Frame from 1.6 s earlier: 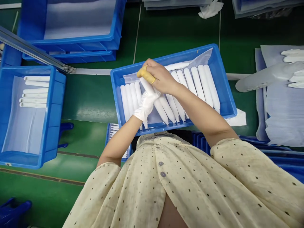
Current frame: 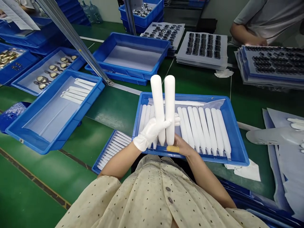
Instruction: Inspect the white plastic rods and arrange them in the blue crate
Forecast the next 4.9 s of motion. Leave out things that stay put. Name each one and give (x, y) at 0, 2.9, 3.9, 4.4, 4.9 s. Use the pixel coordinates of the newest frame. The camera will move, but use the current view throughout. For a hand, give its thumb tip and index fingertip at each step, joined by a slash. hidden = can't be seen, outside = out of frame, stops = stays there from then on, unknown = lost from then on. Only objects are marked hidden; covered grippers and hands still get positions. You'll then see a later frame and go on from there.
white plastic rod: (159, 108) hidden hidden hidden (221, 110)
white plastic rod: (170, 108) outside outside outside outside
right hand: (165, 146)/(160, 133) outside outside outside (248, 116)/(222, 108)

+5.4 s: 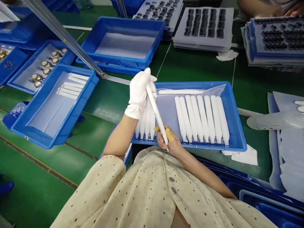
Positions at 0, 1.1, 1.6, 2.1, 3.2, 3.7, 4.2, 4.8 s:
white plastic rod: (156, 114) (153, 112) (165, 120) (157, 118) (163, 124) stops
white plastic rod: (181, 119) (181, 119) (181, 119) (180, 120) (180, 116) (166, 96) (158, 115) (161, 103)
white plastic rod: (186, 119) (186, 119) (186, 119) (186, 120) (188, 119) (176, 96) (168, 115) (173, 103)
left hand: (144, 65)/(152, 82) (141, 67)/(161, 89) (159, 105)/(161, 98) (164, 115)/(162, 106) (187, 112)/(189, 104) unknown
right hand: (166, 127)/(156, 133) (162, 145)/(157, 133) (165, 126)/(167, 119) (174, 99)/(173, 100) (183, 84)/(175, 93) (173, 139)/(164, 130) (170, 147)/(165, 141) (166, 141)/(162, 137)

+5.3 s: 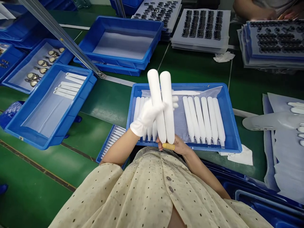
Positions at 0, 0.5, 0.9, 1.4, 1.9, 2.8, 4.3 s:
white plastic rod: (157, 106) (155, 105) (155, 108) (155, 109) (154, 109) (154, 105) (152, 102)
white plastic rod: (168, 107) (167, 106) (175, 107) (176, 107) (174, 107) (171, 104) (166, 107)
left hand: (165, 97)/(172, 93) (164, 97)/(160, 89) (160, 91)/(159, 99) (163, 95)/(159, 101) (165, 100)/(158, 103) (173, 121)/(166, 118) (169, 116)/(166, 104)
right hand: (163, 146)/(157, 143) (159, 144)/(156, 138) (157, 148)/(154, 144) (157, 150)/(155, 147) (157, 149)/(155, 147) (159, 148)/(155, 140) (161, 129)/(163, 114)

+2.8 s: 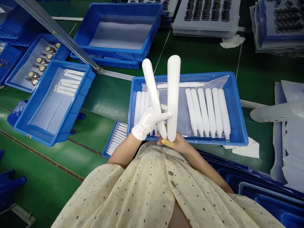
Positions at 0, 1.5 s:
white plastic rod: (173, 98) (168, 102)
left hand: (175, 116)/(168, 112) (170, 110)/(167, 98)
right hand: (161, 143)/(157, 135) (163, 124)/(165, 109)

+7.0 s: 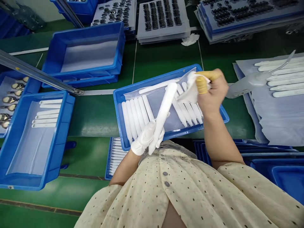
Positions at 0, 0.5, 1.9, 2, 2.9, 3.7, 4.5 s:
white plastic rod: (163, 117) (172, 109) (144, 103) (145, 106) (143, 104) (151, 114) (154, 111)
white wiping cloth: (190, 89) (229, 119) stops
left hand: (154, 119)/(170, 115) (166, 122)/(169, 111) (146, 103)/(145, 93) (147, 98)/(144, 92) (137, 93)/(136, 77) (117, 82)/(130, 76) (125, 92)/(129, 93)
right hand: (198, 78)/(194, 77) (234, 105)/(243, 96) (155, 124)/(151, 122) (154, 122)/(148, 123) (158, 127)/(154, 121) (165, 131)/(161, 125) (168, 129)/(163, 124)

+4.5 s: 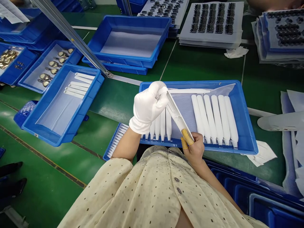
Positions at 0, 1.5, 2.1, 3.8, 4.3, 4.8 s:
white plastic rod: (176, 115) (179, 119) (171, 118) (177, 127) hidden hidden
white plastic rod: (198, 118) (198, 118) (198, 119) (181, 107) (185, 102) (183, 102)
white plastic rod: (204, 118) (204, 118) (205, 120) (192, 104) (200, 102) (197, 102)
left hand: (163, 89)/(165, 91) (177, 116)/(178, 108) (178, 118)/(176, 110) unknown
right hand: (184, 138)/(181, 131) (181, 127)/(180, 118) (191, 96)/(190, 97) (181, 143)/(177, 135) (180, 146)/(172, 139) (184, 123)/(189, 110)

